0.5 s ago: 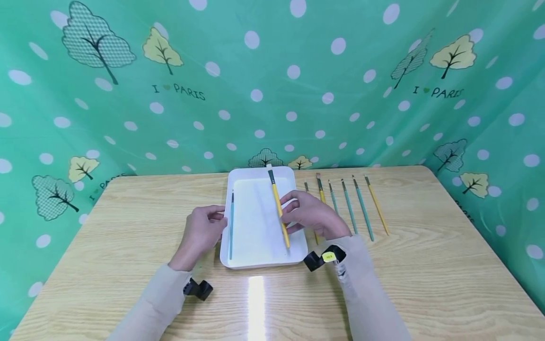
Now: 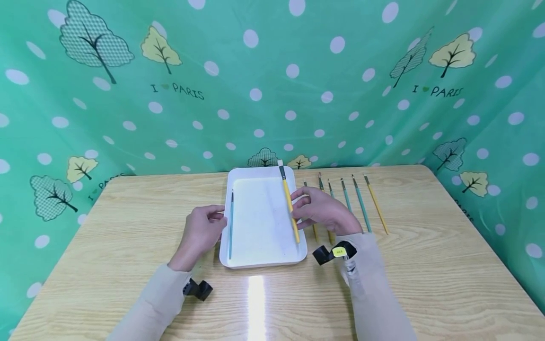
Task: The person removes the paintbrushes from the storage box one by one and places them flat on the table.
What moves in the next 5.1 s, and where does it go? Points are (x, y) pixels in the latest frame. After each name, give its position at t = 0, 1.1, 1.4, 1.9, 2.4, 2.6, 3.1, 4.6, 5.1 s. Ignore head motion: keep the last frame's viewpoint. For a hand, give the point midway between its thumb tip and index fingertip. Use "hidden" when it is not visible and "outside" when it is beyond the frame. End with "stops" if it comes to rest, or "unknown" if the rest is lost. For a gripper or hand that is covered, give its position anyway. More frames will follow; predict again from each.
thick yellow flat paintbrush: (290, 205) (314, 196) (323, 194) (332, 192) (341, 193) (344, 193) (352, 193) (383, 198) (388, 200)
right hand: (287, 209) (314, 201) (322, 199) (331, 197) (341, 197) (344, 197) (352, 197) (384, 202) (392, 208)

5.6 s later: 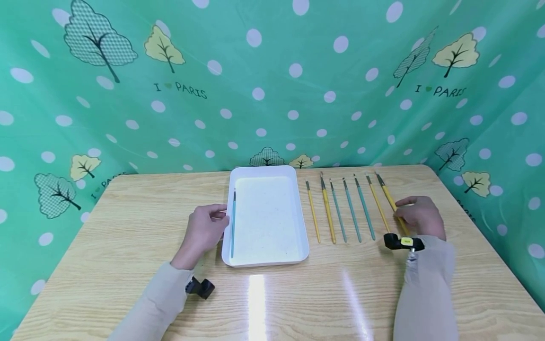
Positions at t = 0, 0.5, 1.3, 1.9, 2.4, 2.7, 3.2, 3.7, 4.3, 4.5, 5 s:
right hand: (398, 214) (398, 215) (402, 211) (371, 196) (352, 191) (340, 191) (323, 189) (305, 190) (284, 196) (277, 199) (263, 208)

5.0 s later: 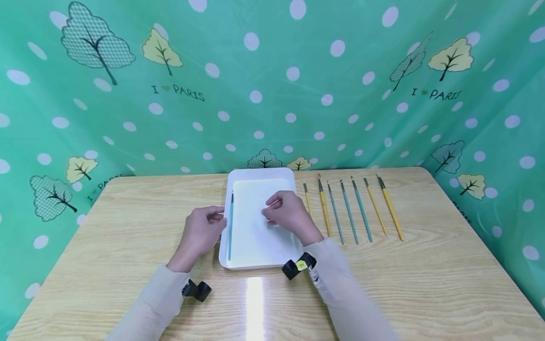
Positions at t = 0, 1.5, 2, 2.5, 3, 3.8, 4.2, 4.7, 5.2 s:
thin teal paintbrush: (231, 224) (231, 224) (245, 223) (248, 219) (247, 216) (259, 217) (267, 216) (278, 215) (287, 213)
right hand: (261, 210) (230, 226) (240, 227) (243, 226) (243, 218) (255, 217) (261, 215) (274, 213) (284, 212)

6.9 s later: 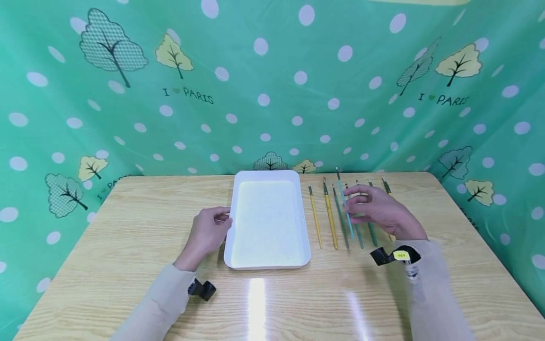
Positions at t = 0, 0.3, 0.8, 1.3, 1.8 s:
thin teal paintbrush: (345, 203) (354, 203) (364, 204) (380, 204) hidden
right hand: (343, 200) (351, 200) (362, 200) (379, 199) unknown

